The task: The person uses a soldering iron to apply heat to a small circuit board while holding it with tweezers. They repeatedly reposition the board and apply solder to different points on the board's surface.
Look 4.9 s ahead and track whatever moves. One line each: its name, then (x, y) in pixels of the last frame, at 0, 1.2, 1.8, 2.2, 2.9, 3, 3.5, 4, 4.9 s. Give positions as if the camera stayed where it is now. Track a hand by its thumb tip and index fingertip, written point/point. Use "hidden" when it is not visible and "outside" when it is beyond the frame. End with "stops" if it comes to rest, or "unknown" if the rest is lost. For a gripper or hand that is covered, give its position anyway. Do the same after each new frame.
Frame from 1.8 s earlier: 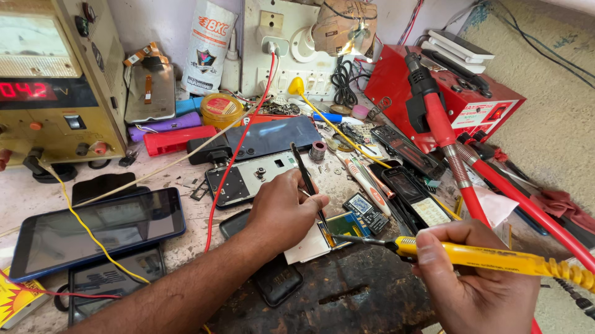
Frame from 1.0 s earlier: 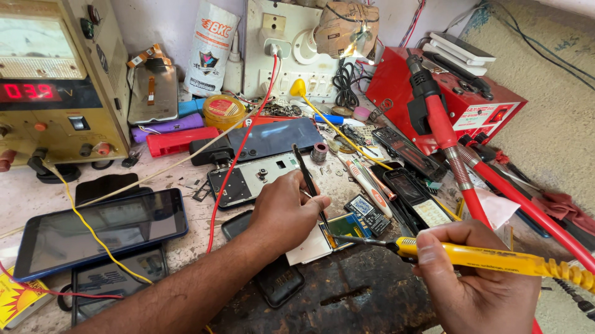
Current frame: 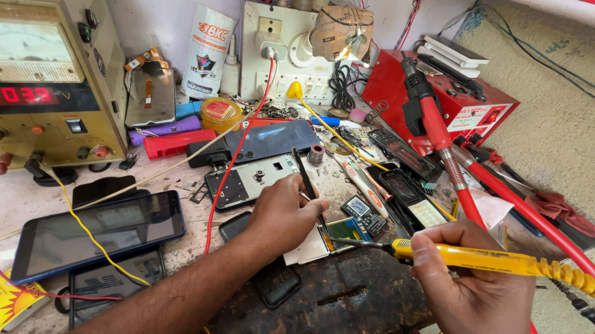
yellow soldering iron: (443, 253) (424, 172) (418, 171) (419, 171) (454, 191) (471, 212) (412, 245) (374, 219) (369, 218)
left hand: (326, 204)/(308, 203) (322, 190)/(307, 191) (322, 190)/(306, 192) (321, 191)/(306, 192) (321, 191)/(306, 193) (322, 192)/(305, 195) (324, 200)/(307, 201) stops
right hand: (420, 238)/(422, 244) (419, 162)/(419, 163) (412, 162)/(413, 163) (413, 162)/(414, 164) (465, 201)/(463, 190) (489, 218)/(478, 211) (390, 251)/(397, 235) (345, 242)/(357, 208) (344, 249)/(355, 213)

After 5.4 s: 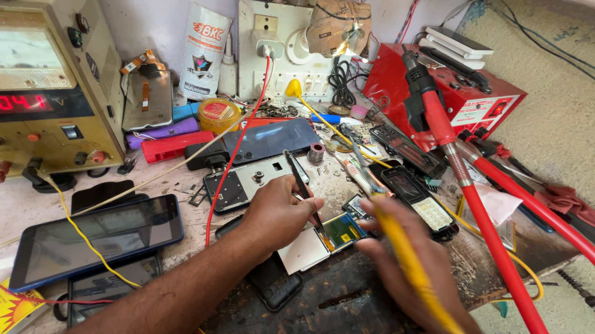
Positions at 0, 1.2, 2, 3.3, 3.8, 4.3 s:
yellow soldering iron: (387, 221) (448, 273) (446, 254) (443, 249) (444, 254) (444, 255)
right hand: (362, 245)/(377, 205) (427, 266)/(432, 252) (422, 249)/(421, 239) (420, 244)/(417, 234) (421, 249)/(418, 237) (419, 251)/(418, 238)

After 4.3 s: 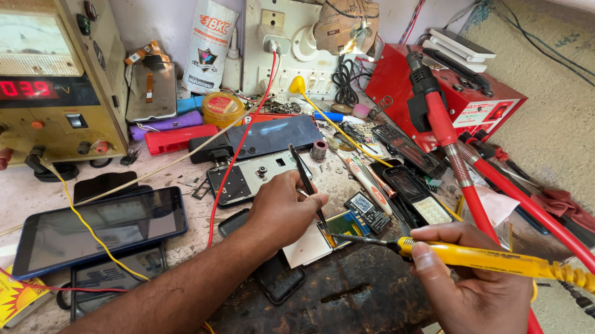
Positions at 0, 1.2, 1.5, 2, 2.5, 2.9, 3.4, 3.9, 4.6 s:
yellow soldering iron: (447, 252) (451, 257) (451, 258) (452, 259) (452, 263) (454, 265) stops
right hand: (422, 247)/(421, 235) (426, 251)/(424, 241) (426, 254)/(424, 243) (427, 253)/(425, 243) (426, 259)/(427, 249) (428, 260)/(429, 249) (426, 260)/(426, 248) (430, 265)/(430, 255) (429, 261)/(430, 251)

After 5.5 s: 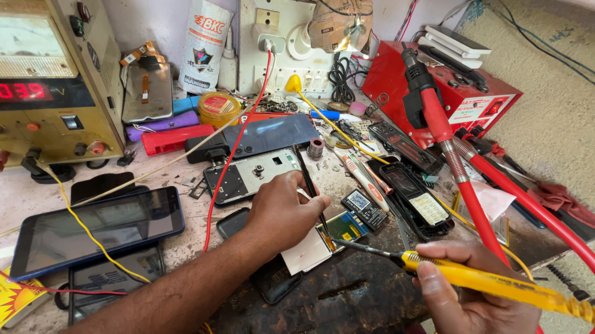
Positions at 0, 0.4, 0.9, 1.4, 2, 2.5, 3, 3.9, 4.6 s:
yellow soldering iron: (450, 273) (450, 276) (451, 273) (453, 273) (452, 271) (452, 263) (456, 267) (453, 260) (457, 268)

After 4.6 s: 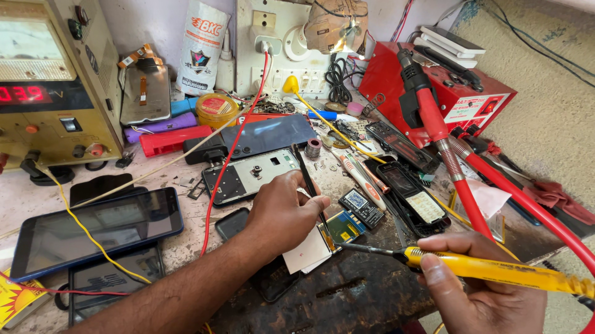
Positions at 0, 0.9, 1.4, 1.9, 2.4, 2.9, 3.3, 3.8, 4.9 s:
yellow soldering iron: (454, 264) (452, 256) (455, 260) (465, 244) (451, 249) (462, 266) (456, 281) (434, 290) (445, 276)
black tweezers: (311, 187) (312, 188) (311, 187) (293, 172) (277, 151) (336, 193) stops
small blue-green circuit board: (336, 230) (336, 230) (336, 230) (336, 230) (336, 230) (335, 233) (337, 219) stops
white display panel with orange flex cable: (305, 250) (305, 250) (305, 250) (293, 235) (287, 226) hidden hidden hidden hidden
left hand: (327, 200)/(315, 192) (328, 201)/(312, 194) (327, 201)/(312, 194) (308, 184)/(296, 181) (297, 159)/(279, 160) (332, 259)/(319, 206) (324, 247)/(318, 200) (324, 249)/(318, 204) (324, 244)/(317, 210)
right hand: (429, 259)/(428, 250) (429, 254)/(426, 245) (432, 257)/(429, 246) (457, 236)/(455, 226) (451, 238)/(440, 235) (471, 259)/(456, 253) (456, 273)/(456, 269) (428, 282)/(434, 272) (440, 269)/(441, 261)

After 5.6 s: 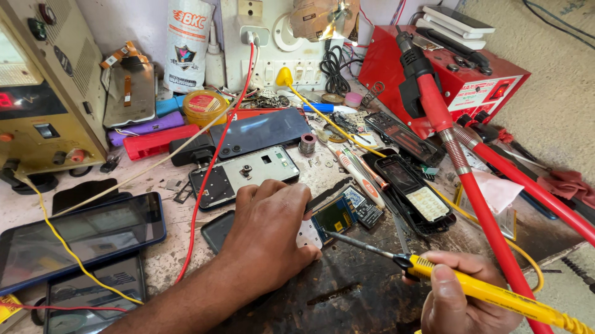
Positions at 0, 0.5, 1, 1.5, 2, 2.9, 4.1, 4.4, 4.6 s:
yellow soldering iron: (446, 276) (447, 272) (448, 272) (449, 270) (448, 267) stops
right hand: (447, 267)/(440, 265) (449, 264)/(438, 261) (452, 261)/(439, 263) (451, 258)/(438, 259) (451, 253)/(437, 254) (453, 253)/(440, 255) stops

